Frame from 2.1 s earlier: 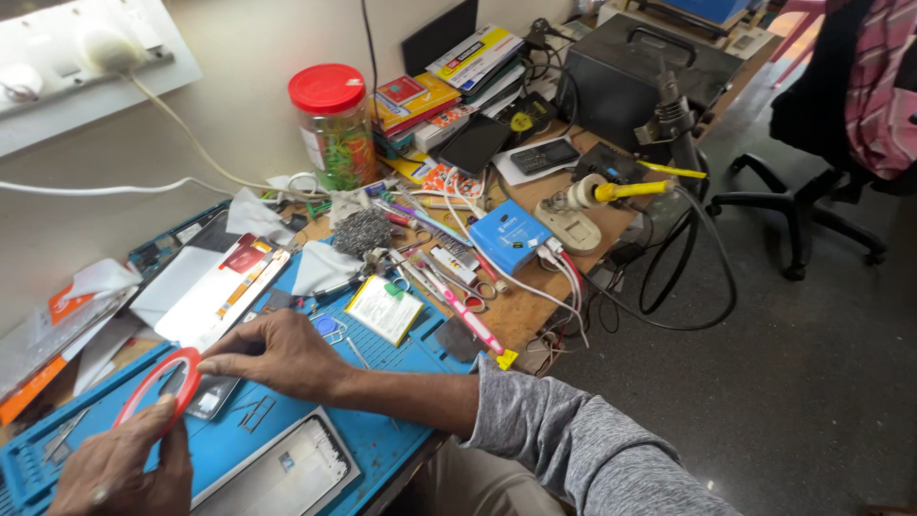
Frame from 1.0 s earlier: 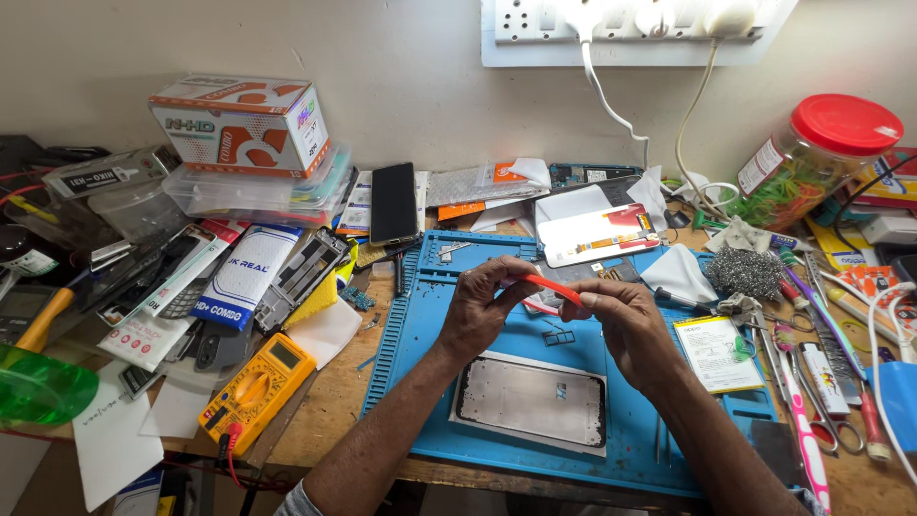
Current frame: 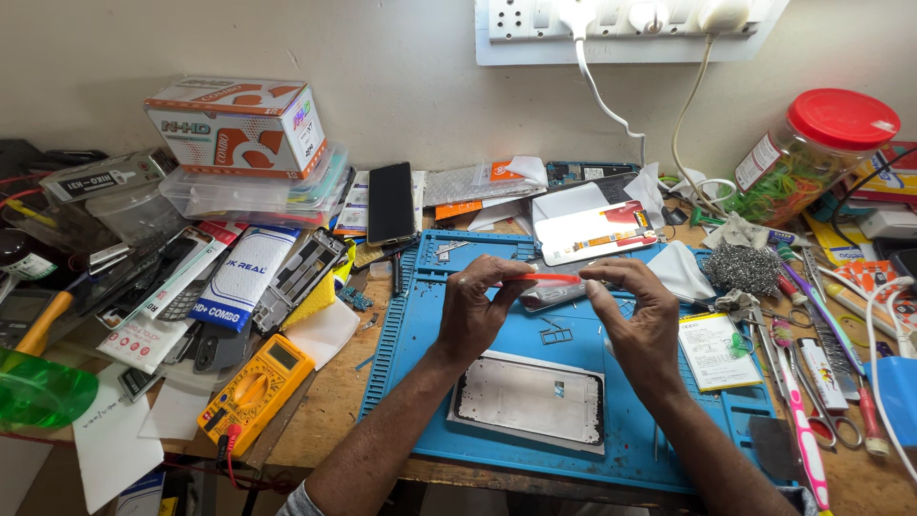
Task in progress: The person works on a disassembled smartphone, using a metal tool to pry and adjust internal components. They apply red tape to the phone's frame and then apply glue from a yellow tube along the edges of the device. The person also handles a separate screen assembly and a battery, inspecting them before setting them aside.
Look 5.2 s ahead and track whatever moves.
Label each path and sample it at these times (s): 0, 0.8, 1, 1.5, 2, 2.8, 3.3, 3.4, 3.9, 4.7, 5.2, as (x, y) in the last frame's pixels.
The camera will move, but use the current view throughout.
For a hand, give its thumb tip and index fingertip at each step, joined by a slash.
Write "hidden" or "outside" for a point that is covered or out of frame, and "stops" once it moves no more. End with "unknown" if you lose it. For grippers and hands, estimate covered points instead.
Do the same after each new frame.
left hand: (529, 283)/(533, 272) (538, 290)/(540, 279) (536, 288)/(540, 276) (468, 323)/(477, 322) (458, 351)/(460, 352) (471, 347)/(466, 349) (470, 342)/(475, 348) (471, 343)/(472, 349) (472, 344)/(470, 348) (472, 357)/(460, 352) (466, 344)/(457, 347)
right hand: (589, 289)/(585, 275) (577, 283)/(574, 280) (580, 281)/(578, 280) (576, 341)/(575, 346) (592, 375)/(602, 377) (587, 374)/(594, 376) (582, 375)/(589, 378) (583, 376)/(590, 378) (581, 374)/(590, 375) (579, 376)/(590, 379) (593, 374)/(606, 376)

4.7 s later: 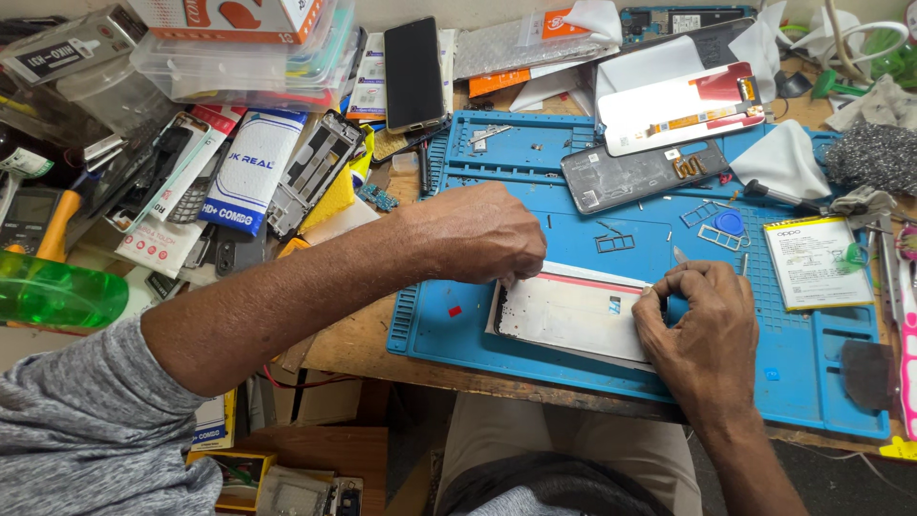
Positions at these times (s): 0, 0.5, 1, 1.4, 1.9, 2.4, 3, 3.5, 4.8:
metal scalpel blade: (679, 255) (679, 255) (679, 255) (684, 253) (690, 251) (696, 248) (563, 261) (546, 262) (549, 242)
left hand: (518, 277)/(503, 270) (512, 261)/(501, 265) (512, 269)/(496, 266) (521, 265)/(503, 264) (504, 263)/(494, 267) (515, 263)/(503, 258) (508, 268)/(513, 267) (506, 262)/(513, 270) (492, 261)/(511, 265)
right hand: (647, 298)/(660, 302) (666, 297)/(681, 299) (666, 328)/(644, 290) (602, 322)/(570, 285) (629, 320)/(595, 281) (721, 270)/(717, 260) (589, 277)/(586, 268) (547, 271)/(552, 253) (528, 260)/(542, 268)

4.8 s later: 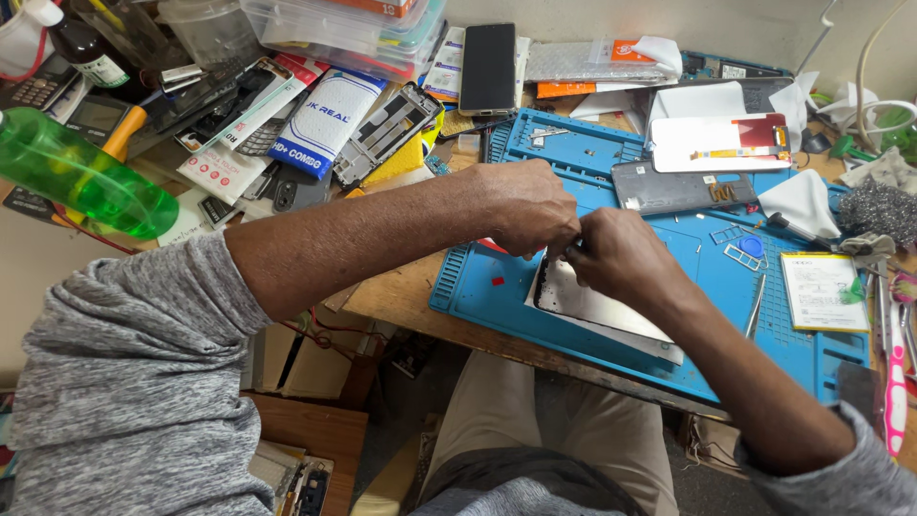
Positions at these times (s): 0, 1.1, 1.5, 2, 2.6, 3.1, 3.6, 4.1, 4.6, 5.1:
silver phone frame with black rim: (602, 301) (602, 301) (599, 298) (603, 299) (578, 297) (578, 297) (578, 297) (578, 297) (583, 292) (586, 289)
metal scalpel blade: (576, 244) (599, 260) (590, 256) (580, 252) (568, 247) (558, 256) (563, 252) (569, 248) hidden hidden
left hand: (530, 246)/(545, 254) (517, 238)/(521, 251) (516, 239)/(522, 250) (523, 237)/(523, 246) (518, 233)/(523, 248) (520, 236)/(527, 248) (526, 239)/(523, 251) (523, 232)/(515, 239) (513, 235)/(513, 248) (503, 233)/(541, 229)
right hand: (563, 249)/(574, 259) (597, 259)/(592, 243) (593, 303)/(582, 272) (594, 310)/(580, 275) (570, 258)/(562, 241) (569, 256)/(561, 252) (565, 250)/(578, 258) (588, 259)/(577, 241) (584, 291)/(573, 269) (593, 275)/(591, 263)

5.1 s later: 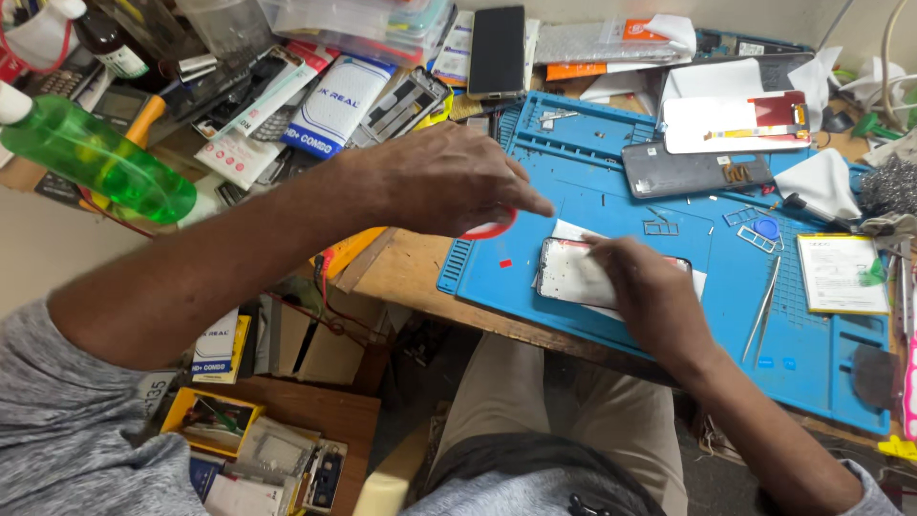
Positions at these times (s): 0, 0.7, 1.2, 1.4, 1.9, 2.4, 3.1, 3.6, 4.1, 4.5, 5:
red tape roll: (487, 225) (464, 287) (472, 364) (473, 367) (457, 363) (531, 331) hidden hidden hidden hidden (496, 282)
left hand: (510, 220)/(550, 215) (480, 272)/(482, 214) (491, 340)/(503, 270) (490, 341)/(501, 271) (471, 336)/(478, 266) (550, 324)/(548, 264) (609, 301)/(610, 288) (566, 275)/(566, 271) (532, 278)/(528, 274) (533, 279)/(537, 283) (519, 283)/(535, 289)
right hand: (602, 264)/(600, 251) (606, 270)/(589, 250) (591, 266)/(559, 251) (591, 268)/(551, 251) (587, 268)/(552, 251) (615, 293)/(596, 276) (638, 298)/(622, 289) (668, 300)/(662, 300) (664, 317)/(668, 317) (658, 319)/(667, 319) (660, 325)/(668, 322)

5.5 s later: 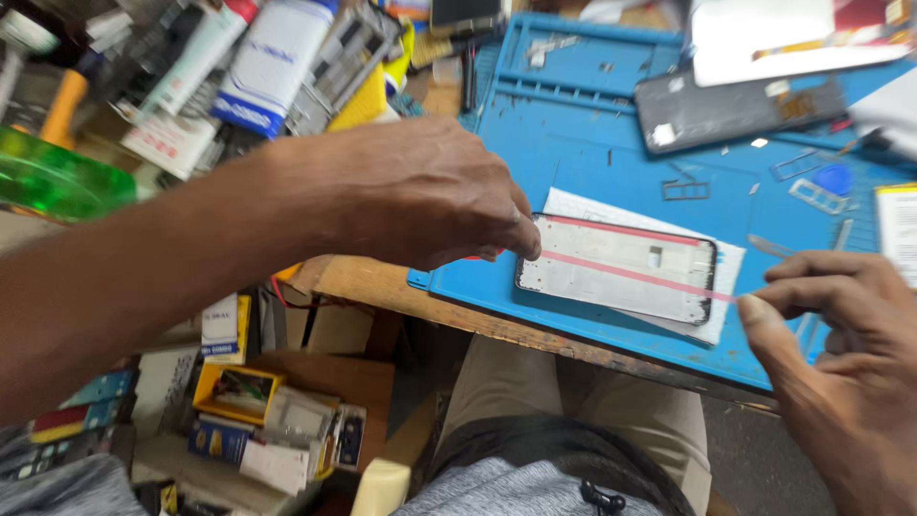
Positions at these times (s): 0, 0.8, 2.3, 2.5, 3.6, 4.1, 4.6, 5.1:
silver phone frame with black rim: (618, 269) (618, 269) (618, 269) (618, 269) (618, 269) (618, 269) (618, 269) (680, 274)
left hand: (499, 252)/(528, 258) (501, 265)/(500, 268) (512, 262)/(514, 271) (515, 274)/(512, 276) (513, 288)/(509, 276) (518, 275)/(531, 273) (528, 268)/(525, 268) (555, 259)/(567, 268)
right hand: (751, 318)/(768, 317) (716, 322)/(725, 319) (707, 323)/(723, 316) (700, 322)/(717, 316) (739, 368)/(692, 315) (602, 356)/(570, 304) (625, 329)/(570, 286) (813, 277)/(810, 233)

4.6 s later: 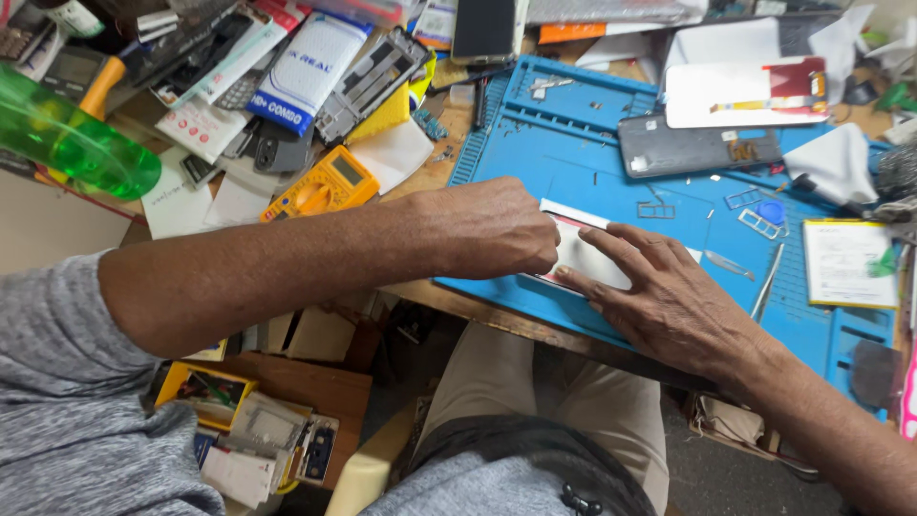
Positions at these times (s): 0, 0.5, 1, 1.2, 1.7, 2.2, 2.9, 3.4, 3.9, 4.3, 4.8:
red tape roll: hidden hidden hidden hidden hidden hidden (473, 239) (474, 240) (471, 238) (467, 226) (462, 207)
silver phone frame with black rim: (592, 261) (641, 270) (625, 263) (636, 264) (627, 262) (622, 257) (627, 268) stops
metal scalpel blade: (729, 265) (729, 266) (729, 266) (727, 247) (825, 190) (639, 246) hidden hidden (571, 223) hidden hidden
left hand: (521, 255)/(518, 256) (544, 247)/(553, 257) (531, 241)/(554, 256) (539, 237)/(547, 250) (546, 248)/(529, 244) (531, 234)/(531, 239) (541, 233)/(547, 243) (534, 227)/(522, 234) (520, 227)/(531, 243) (529, 229)/(530, 231) (543, 215)/(538, 207)
right hand: (598, 313)/(555, 274) (741, 269)/(737, 234) (788, 310)/(772, 276) (777, 283)/(767, 272) (838, 256)/(839, 214) (654, 257)/(646, 246) (592, 245)/(570, 233) (602, 233)/(562, 223) (603, 238)/(560, 231) (597, 238)/(562, 231) (595, 229)/(559, 216)

